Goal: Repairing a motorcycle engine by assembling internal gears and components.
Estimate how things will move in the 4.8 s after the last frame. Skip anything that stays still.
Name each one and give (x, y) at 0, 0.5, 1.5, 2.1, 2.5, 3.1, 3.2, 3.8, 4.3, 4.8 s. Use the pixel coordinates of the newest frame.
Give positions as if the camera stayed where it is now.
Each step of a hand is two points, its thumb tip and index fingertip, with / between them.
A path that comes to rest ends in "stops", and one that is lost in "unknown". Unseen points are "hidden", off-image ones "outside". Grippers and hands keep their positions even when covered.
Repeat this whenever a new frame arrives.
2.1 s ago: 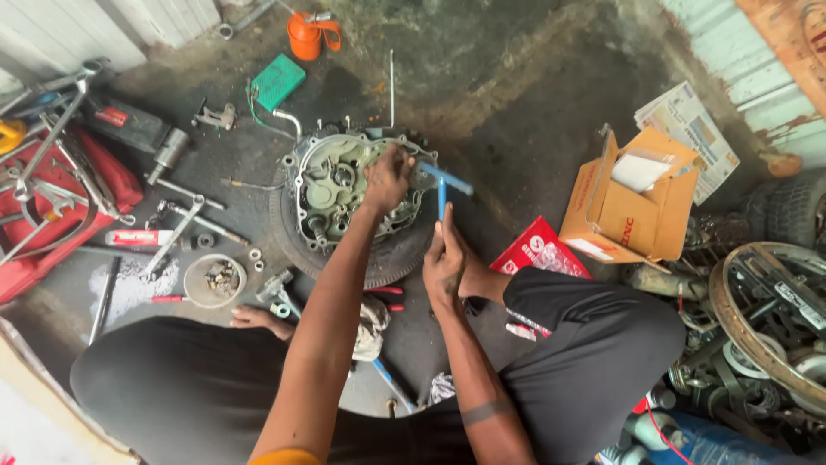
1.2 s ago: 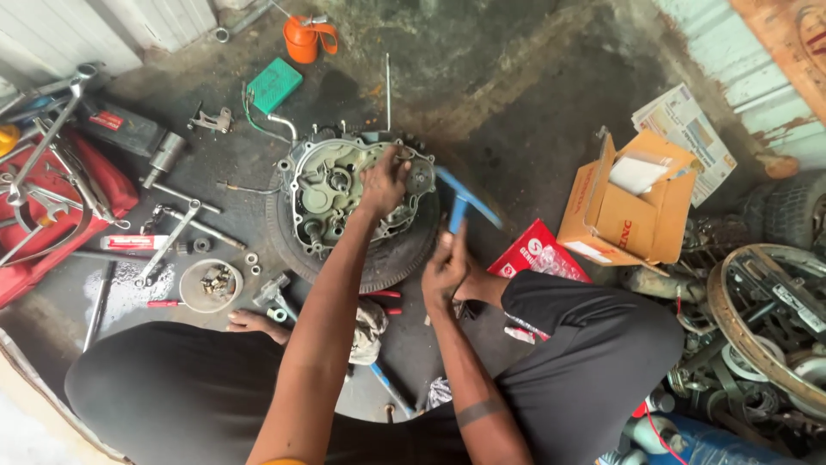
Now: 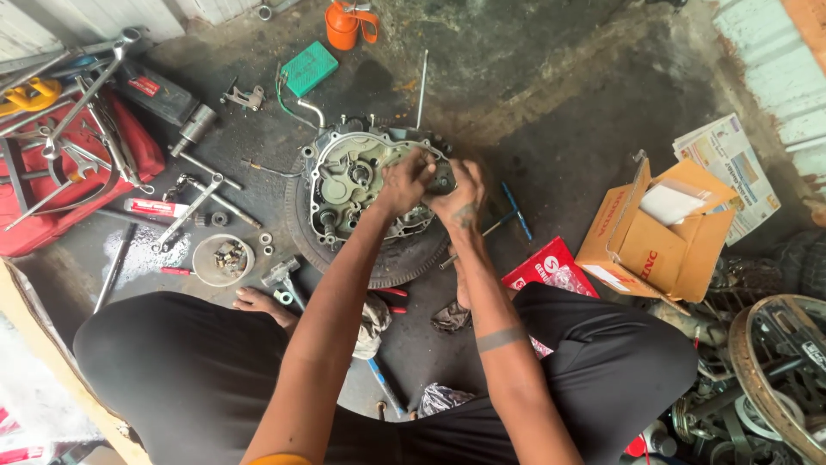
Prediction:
round toothed metal gear: (439, 178) (440, 176) (446, 179) (499, 197) (479, 185) (484, 194) (483, 195) (486, 186) (483, 183) (470, 178)
left hand: (434, 168)/(430, 163) (432, 170)/(434, 158) (433, 161)/(433, 162) (436, 181)/(439, 159) (439, 181)/(439, 169) (430, 184)/(439, 172) (427, 184)/(438, 174) (428, 190)/(436, 171) (437, 189)/(435, 170) (436, 164)/(439, 165)
right hand: (425, 187)/(449, 161) (426, 181)/(448, 157) (426, 187)/(455, 162) (504, 187)/(503, 180) (476, 170)/(478, 160) (482, 175)/(485, 170) (481, 178)/(484, 172) (466, 188)/(486, 171) (465, 195)/(484, 167) (445, 193)/(471, 159)

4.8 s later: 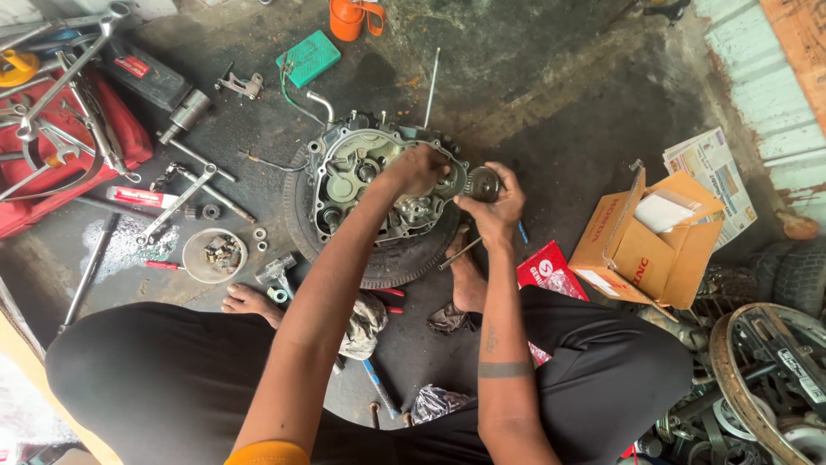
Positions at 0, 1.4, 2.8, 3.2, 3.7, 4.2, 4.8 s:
round toothed metal gear: (483, 185) (456, 180) stops
left hand: (448, 170)/(450, 170) (453, 149)/(432, 178) (455, 144)/(448, 141) (455, 145)/(447, 151) stops
right hand: (457, 199)/(484, 165) (437, 182)/(472, 161) stops

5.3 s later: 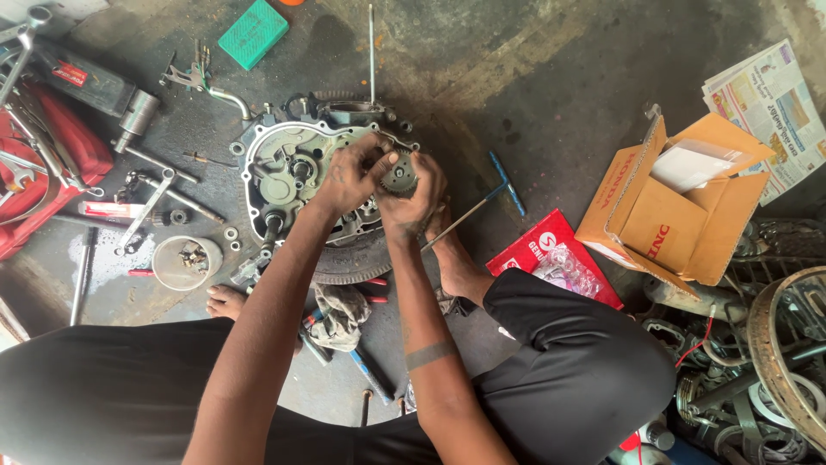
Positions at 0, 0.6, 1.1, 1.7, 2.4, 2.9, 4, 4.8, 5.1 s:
blue T-handle socket wrench: (484, 200) (484, 200) (484, 200) (484, 200) (483, 204) (510, 173) (420, 233) stops
left hand: (396, 156)/(387, 154) (393, 156)/(389, 151) (396, 159)/(391, 160) (400, 164)/(381, 175) (398, 166)/(387, 164) (399, 148)/(398, 145) (404, 148)/(404, 147) (408, 153)/(402, 154) (405, 149)/(402, 159)
right hand: (379, 170)/(413, 155) (378, 184)/(412, 157) (381, 187)/(415, 154) (379, 186)/(414, 157) (466, 189)/(465, 201) (460, 207)/(465, 196) (415, 283)/(425, 265) stops

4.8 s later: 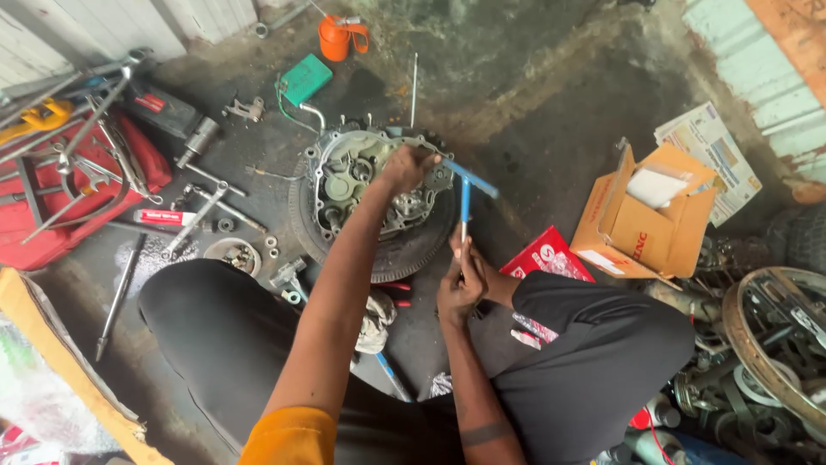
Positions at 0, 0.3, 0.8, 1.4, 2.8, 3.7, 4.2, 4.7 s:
blue T-handle socket wrench: (465, 213) (460, 212) (462, 216) (460, 213) (463, 215) (484, 213) (501, 229) (501, 211)
left hand: (440, 158)/(430, 163) (438, 155)/(431, 167) (435, 155)/(431, 156) (431, 151)/(425, 155) (432, 195)/(434, 150) (439, 186)/(430, 145) (428, 155)/(427, 153) (428, 160)/(431, 159)
right hand: (458, 253)/(468, 238) (455, 254)/(465, 238) (456, 253)/(463, 237) (461, 248)/(468, 229) (460, 252)/(468, 236) (471, 248)/(482, 232) (497, 237)/(504, 231) (449, 177)/(464, 163)

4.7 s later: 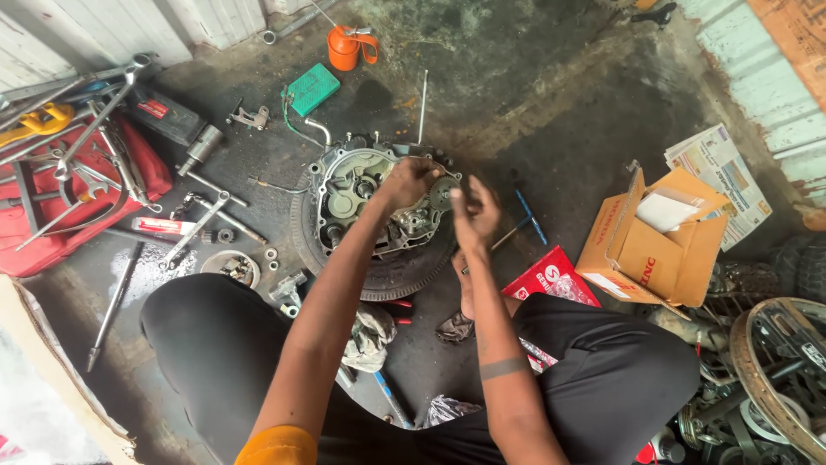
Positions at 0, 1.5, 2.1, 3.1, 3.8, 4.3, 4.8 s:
round toothed metal gear: (443, 194) (429, 206) (327, 306) (324, 295) stops
small plastic bowl of nuts and bolts: (231, 271) (231, 271) (231, 271) (246, 260) (242, 256) stops
left hand: (440, 174)/(442, 173) (402, 193)/(418, 182) (102, 292)/(112, 284) (234, 280)/(242, 292) (235, 277)/(241, 288) stops
right hand: (460, 191)/(475, 178) (427, 218)/(427, 177) (336, 317)/(326, 288) (233, 301)/(235, 260) (243, 300)/(233, 270) (227, 262)/(228, 249) (248, 241)/(255, 237)

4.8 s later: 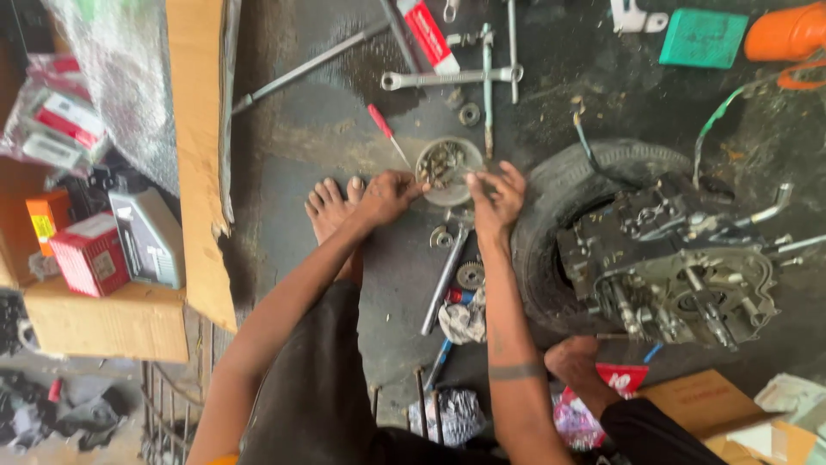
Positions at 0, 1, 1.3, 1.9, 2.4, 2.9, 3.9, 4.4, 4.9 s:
small plastic bowl of nuts and bolts: (448, 171) (454, 172) (451, 175) (452, 180) (455, 188) (453, 185) stops
left hand: (428, 186)/(409, 195) (429, 188)/(417, 201) (434, 203)/(413, 205) (430, 186)/(410, 194) (432, 185)/(412, 196) (434, 192)/(410, 199) (426, 182)/(412, 188) stops
right hand: (475, 176)/(481, 174) (411, 215)/(459, 172) (436, 217)/(456, 173) (412, 222)/(462, 151) (417, 219)/(433, 209) (437, 221)/(436, 202) (403, 236)/(445, 198) (464, 196)/(469, 186) (469, 170)/(467, 172)

